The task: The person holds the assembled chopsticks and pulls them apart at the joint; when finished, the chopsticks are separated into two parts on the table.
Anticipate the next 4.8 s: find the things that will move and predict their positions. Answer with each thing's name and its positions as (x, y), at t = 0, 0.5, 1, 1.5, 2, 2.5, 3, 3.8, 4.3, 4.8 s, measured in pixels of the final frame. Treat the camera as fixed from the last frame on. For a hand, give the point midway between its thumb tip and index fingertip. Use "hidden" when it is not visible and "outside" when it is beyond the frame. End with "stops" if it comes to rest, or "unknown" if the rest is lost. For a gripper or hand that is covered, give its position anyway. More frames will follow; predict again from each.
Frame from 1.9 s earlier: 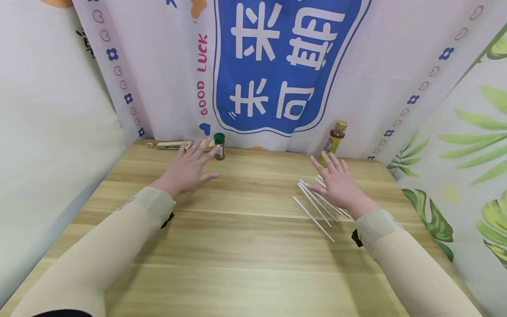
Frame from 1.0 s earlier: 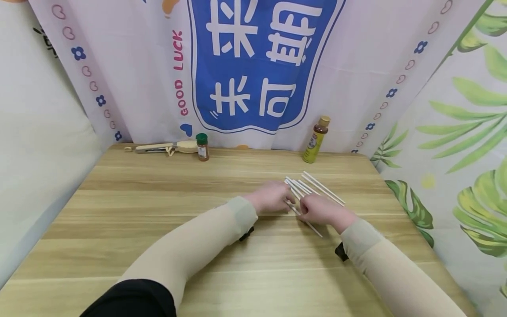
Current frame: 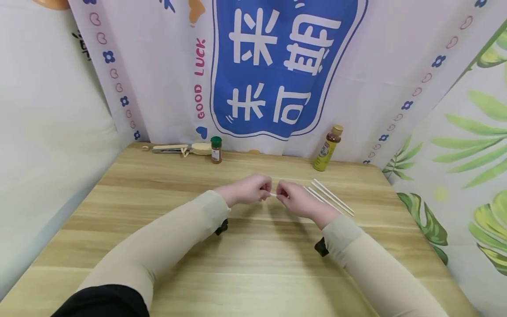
white chopstick half: (261, 193) (242, 189) (243, 188) (243, 188) (236, 180) (238, 188) (238, 191) stops
white chopstick half: (283, 197) (265, 189) (265, 188) (265, 188) (273, 180) (269, 188) (269, 192) stops
white chopstick half: hidden hidden hidden hidden hidden hidden hidden hidden (319, 220) (312, 205)
left hand: (263, 195) (247, 193) (247, 192) (247, 191) (238, 182) (237, 189) stops
right hand: (271, 196) (249, 190) (249, 189) (249, 189) (260, 181) (260, 190) (259, 194) (276, 187) (306, 207) (299, 200)

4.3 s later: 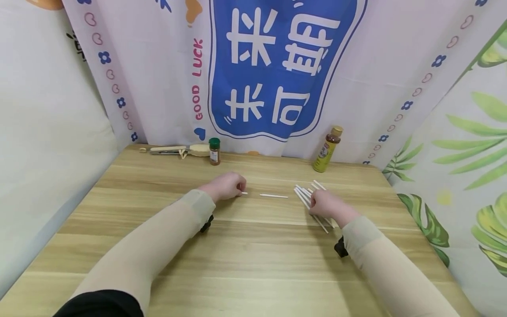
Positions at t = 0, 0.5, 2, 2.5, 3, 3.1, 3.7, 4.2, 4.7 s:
white chopstick half: (302, 199) (291, 195) (249, 194) (247, 194) (246, 187) (246, 187) (232, 187) (234, 202) (237, 201)
white chopstick half: (319, 222) (311, 207) (270, 195) (269, 197) (267, 190) (267, 190) (269, 189) (268, 203) (266, 204)
left hand: (235, 194) (236, 194) (252, 198) (250, 198) (248, 190) (248, 192) (236, 191) (233, 204) (235, 202)
right hand: (306, 209) (299, 201) (254, 195) (252, 196) (250, 191) (250, 191) (256, 189) (258, 205) (256, 205)

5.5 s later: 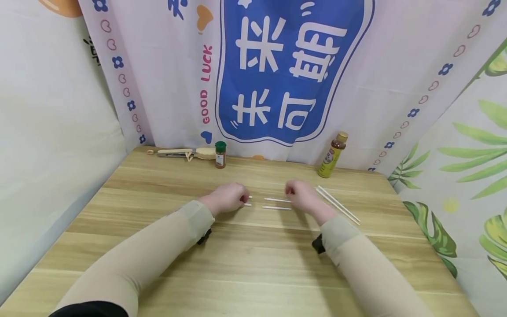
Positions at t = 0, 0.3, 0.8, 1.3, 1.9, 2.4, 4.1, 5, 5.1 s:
white chopstick half: (308, 201) (308, 201) (305, 200) (274, 189) (256, 197) (255, 200) (246, 198) (241, 211) (241, 211)
white chopstick half: (327, 222) (327, 222) (325, 214) (297, 198) (278, 198) (277, 202) (278, 201) (272, 216) (271, 216)
left hand: (237, 205) (238, 204) (237, 205) (246, 188) (259, 200) (257, 203) (247, 201) (240, 213) (240, 213)
right hand: (281, 197) (314, 203) (310, 208) (283, 195) (261, 197) (260, 201) (263, 199) (260, 215) (259, 215)

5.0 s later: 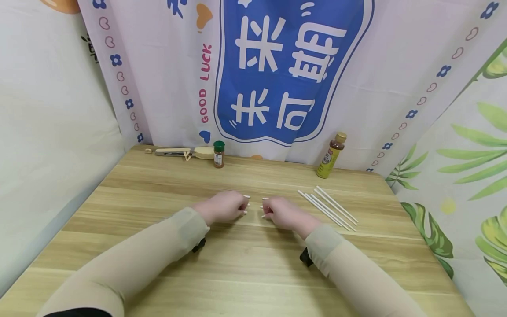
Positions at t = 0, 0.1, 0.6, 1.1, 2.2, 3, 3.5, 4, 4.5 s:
white chopstick half: (309, 199) (309, 199) (309, 199) hidden (301, 193) (252, 195) (252, 199) (250, 200) (237, 185)
white chopstick half: (331, 218) (331, 218) (331, 218) hidden (321, 206) (274, 198) (274, 203) (273, 202) (284, 190)
left hand: (238, 213) (239, 212) (238, 213) (233, 213) (233, 212) (256, 198) (256, 201) (253, 201) (238, 184)
right hand: (258, 215) (258, 215) (259, 215) (277, 203) (306, 201) (258, 197) (254, 202) (257, 201) (268, 189)

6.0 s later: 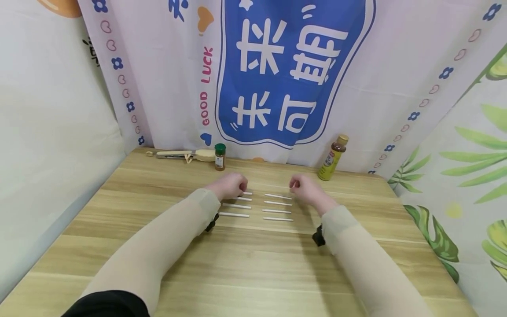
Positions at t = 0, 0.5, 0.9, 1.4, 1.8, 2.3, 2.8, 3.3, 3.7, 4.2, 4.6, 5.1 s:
white chopstick half: (319, 205) (319, 205) (317, 204) (308, 192) (275, 183) (258, 185) (257, 187) (258, 188) (257, 192) (255, 194) (254, 196) (233, 192)
white chopstick half: (345, 225) (345, 225) (337, 218) (328, 208) (297, 190) (280, 189) (280, 190) (282, 192) (281, 195) (280, 198) (278, 200) (294, 197)
left hand: (236, 193) (237, 194) (237, 193) (237, 193) (249, 177) (259, 189) (261, 190) (261, 192) (259, 196) (257, 197) (255, 199) (235, 194)
right hand: (284, 190) (319, 209) (318, 208) (308, 197) (281, 187) (264, 187) (262, 188) (263, 190) (261, 193) (259, 195) (258, 197) (278, 196)

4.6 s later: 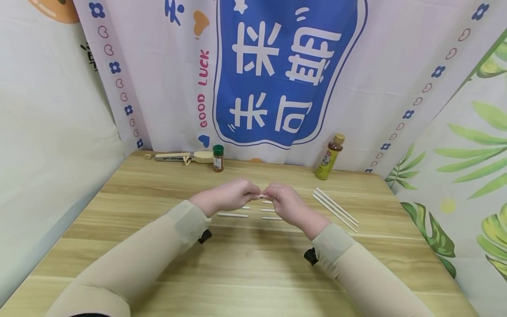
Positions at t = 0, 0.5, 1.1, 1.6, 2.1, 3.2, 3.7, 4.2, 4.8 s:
white chopstick half: (251, 195) (231, 192) (235, 221) (236, 223) stops
white chopstick half: (274, 198) (290, 195) (274, 223) stops
white chopstick half: (323, 204) (323, 204) (323, 204) (323, 204) (323, 204) (265, 196) (249, 205) (251, 205) (241, 214)
white chopstick half: (345, 224) (345, 224) (345, 224) (345, 224) (345, 224) (288, 202) (271, 208) (272, 207) (275, 213)
left hand: (253, 199) (234, 194) (234, 221) (234, 222) (234, 222) (244, 205) (253, 207) (252, 207) (242, 216)
right hand: (256, 197) (276, 196) (263, 223) (262, 223) (315, 204) (274, 202) (255, 207) (257, 207) (260, 212)

